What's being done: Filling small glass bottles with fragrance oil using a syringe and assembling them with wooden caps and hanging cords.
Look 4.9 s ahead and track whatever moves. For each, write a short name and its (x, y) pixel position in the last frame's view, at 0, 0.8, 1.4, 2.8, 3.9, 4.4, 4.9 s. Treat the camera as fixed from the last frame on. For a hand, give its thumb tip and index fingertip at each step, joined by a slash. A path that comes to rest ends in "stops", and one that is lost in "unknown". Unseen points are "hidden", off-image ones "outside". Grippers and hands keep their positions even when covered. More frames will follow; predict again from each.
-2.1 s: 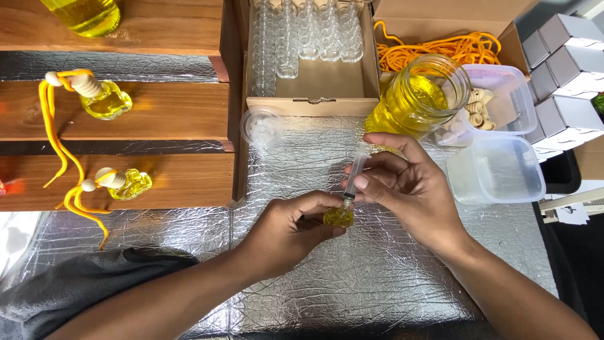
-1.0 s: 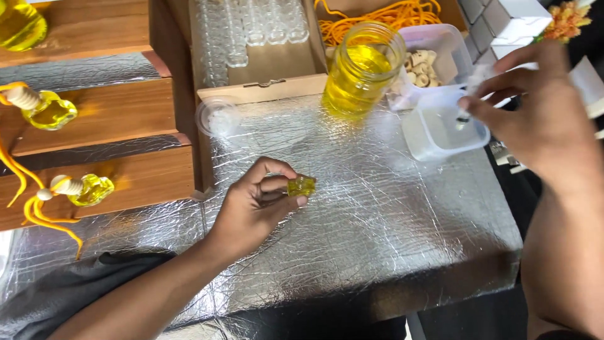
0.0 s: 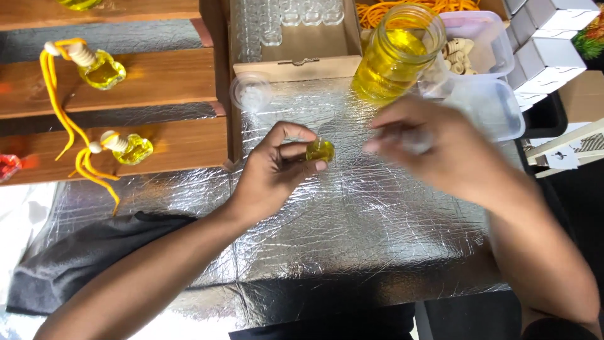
small glass bottle of yellow oil: (320, 151) (324, 137) (323, 144) (316, 144) (320, 145) (318, 143) (314, 142)
tiny clear plastic stopper: hidden hidden hidden hidden (329, 120) (319, 133) (315, 131)
left hand: (325, 169)/(314, 141) (314, 154)/(309, 134) stops
right hand: (378, 152)/(372, 137) (338, 150)/(334, 133) (335, 157)/(331, 140) (260, 94)/(268, 104) (339, 127)/(328, 118) (333, 147)/(323, 132) (329, 148)/(319, 131)

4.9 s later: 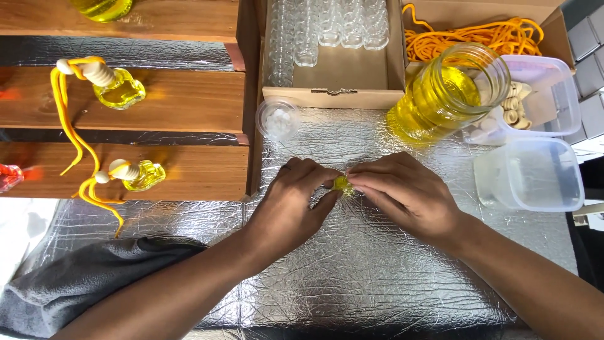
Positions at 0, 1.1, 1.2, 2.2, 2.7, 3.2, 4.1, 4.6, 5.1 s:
small glass bottle of yellow oil: (343, 184) (352, 183) (354, 184) (355, 200) (358, 206) (358, 200) stops
tiny clear plastic stopper: (346, 176) (350, 168) (350, 169) (353, 184) (359, 186) (360, 180) (361, 174) (363, 175) (364, 179)
left hand: (337, 195)/(340, 181) (346, 195)/(345, 182) (348, 196)/(348, 183) (344, 214)/(348, 203) (335, 195)/(354, 183) (344, 201)/(340, 182) (334, 189)/(328, 172) (338, 195)/(329, 171) (342, 198)/(353, 167)
right hand: (359, 195)/(351, 177) (359, 205)/(355, 162) (358, 208)/(356, 161) (361, 221)/(359, 182) (348, 219)/(362, 180) (345, 215)/(362, 176) (351, 207)/(368, 168) stops

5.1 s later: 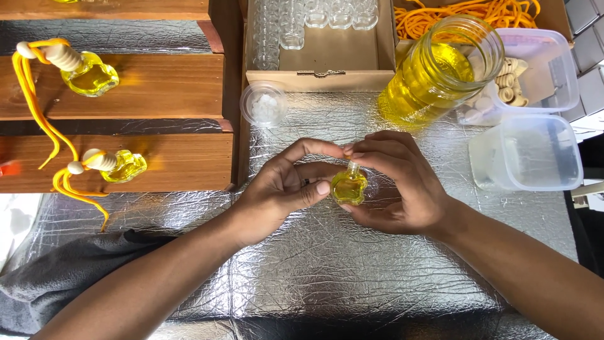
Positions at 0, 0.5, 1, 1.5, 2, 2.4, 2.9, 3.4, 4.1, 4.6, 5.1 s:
small glass bottle of yellow oil: (348, 186) (347, 190) (348, 189) (341, 174) (346, 162) (347, 163) (349, 161) (340, 179) (345, 163) (344, 164) (345, 169)
tiny clear plastic stopper: (354, 164) (352, 169) (351, 167) (330, 154) hidden hidden hidden hidden (348, 145) (348, 149) (350, 152)
left hand: (332, 185)/(343, 152) (335, 203)/(322, 168) (333, 189)/(332, 157) (332, 188)/(329, 140) (323, 174)/(324, 156) (334, 186)/(328, 173) (326, 175)/(323, 160) (327, 174)/(323, 162) (331, 180)/(336, 159) (331, 178)/(336, 158) (334, 185)/(336, 162)
right hand: (342, 196)/(355, 157) (338, 195)/(351, 160) (339, 196)/(350, 159) (335, 207)/(352, 148) (353, 183)/(356, 140) (363, 172)/(358, 142) (357, 179)/(362, 142) (337, 208)/(341, 164) (340, 193)/(360, 148) (339, 183)/(357, 147) (341, 190)/(355, 147)

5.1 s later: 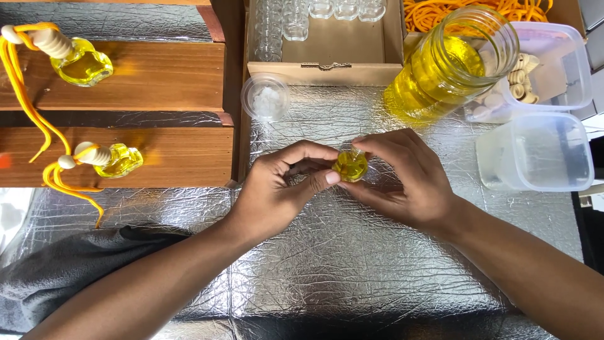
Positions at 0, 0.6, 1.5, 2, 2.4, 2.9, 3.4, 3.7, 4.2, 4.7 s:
small glass bottle of yellow oil: (350, 165) (348, 170) (336, 157) (341, 154) (345, 158) (367, 137) (354, 118) (338, 114) stops
left hand: (339, 182)/(341, 158) (331, 175)/(330, 155) (329, 169)/(325, 149) (327, 162)/(327, 149) (343, 182)/(346, 142) (339, 184)/(341, 151) (355, 226)/(371, 205) stops
right hand: (344, 187)/(361, 143) (344, 193)/(362, 140) (350, 174)/(345, 146) (354, 175)/(353, 140) (362, 166)/(355, 138) (389, 140)/(386, 124) (361, 116)/(350, 105) (347, 114)/(338, 101) (350, 114)/(338, 99) (367, 119)/(353, 95)

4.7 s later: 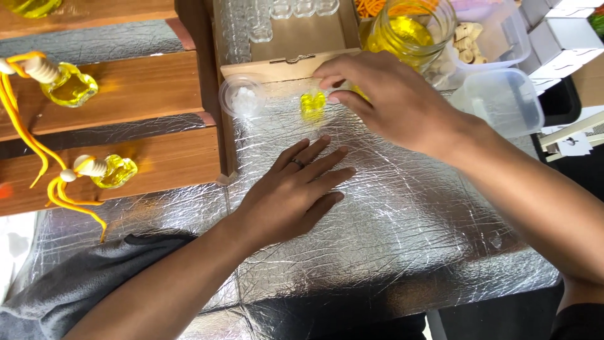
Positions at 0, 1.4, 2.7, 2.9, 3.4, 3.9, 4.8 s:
wooden bottle cap: hidden hidden (343, 156) (343, 155) (343, 157) (345, 155) (352, 173)
left hand: (341, 197)/(351, 174) (344, 193)/(364, 173) (336, 163)/(342, 142) (348, 175)/(345, 146) (339, 164)/(348, 150) (346, 169)/(354, 150) (352, 184)/(356, 168)
right hand: (333, 99)/(317, 80) (502, 16)/(492, 0) (354, 165)/(349, 152) (354, 168)/(354, 153) (349, 175)/(348, 144) (383, 163)/(387, 148) outside

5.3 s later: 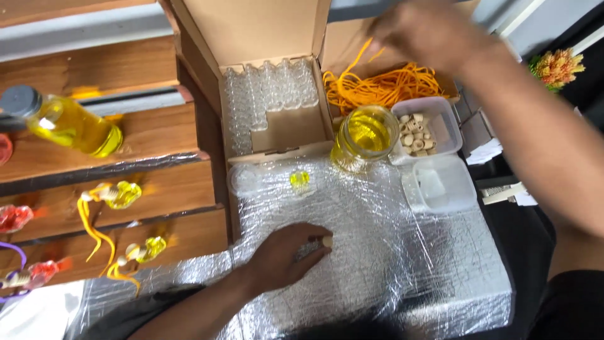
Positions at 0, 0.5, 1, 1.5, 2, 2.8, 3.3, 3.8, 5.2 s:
wooden bottle cap: (327, 242) (316, 231) (302, 216) (297, 217) (294, 214) (300, 220) (302, 219) (304, 222) (307, 232)
orange hanging cord: (353, 66) (355, 151) (358, 271) (337, 264) (336, 257) (338, 263) (337, 259) (340, 260) (343, 269)
left hand: (326, 252)/(331, 237) (319, 241)/(319, 227) (302, 222)/(305, 207) (299, 219)/(301, 203) (296, 218)/(299, 203) (309, 230)/(306, 212) (309, 228)/(306, 211) (312, 233)/(308, 213) (303, 233)/(301, 227)

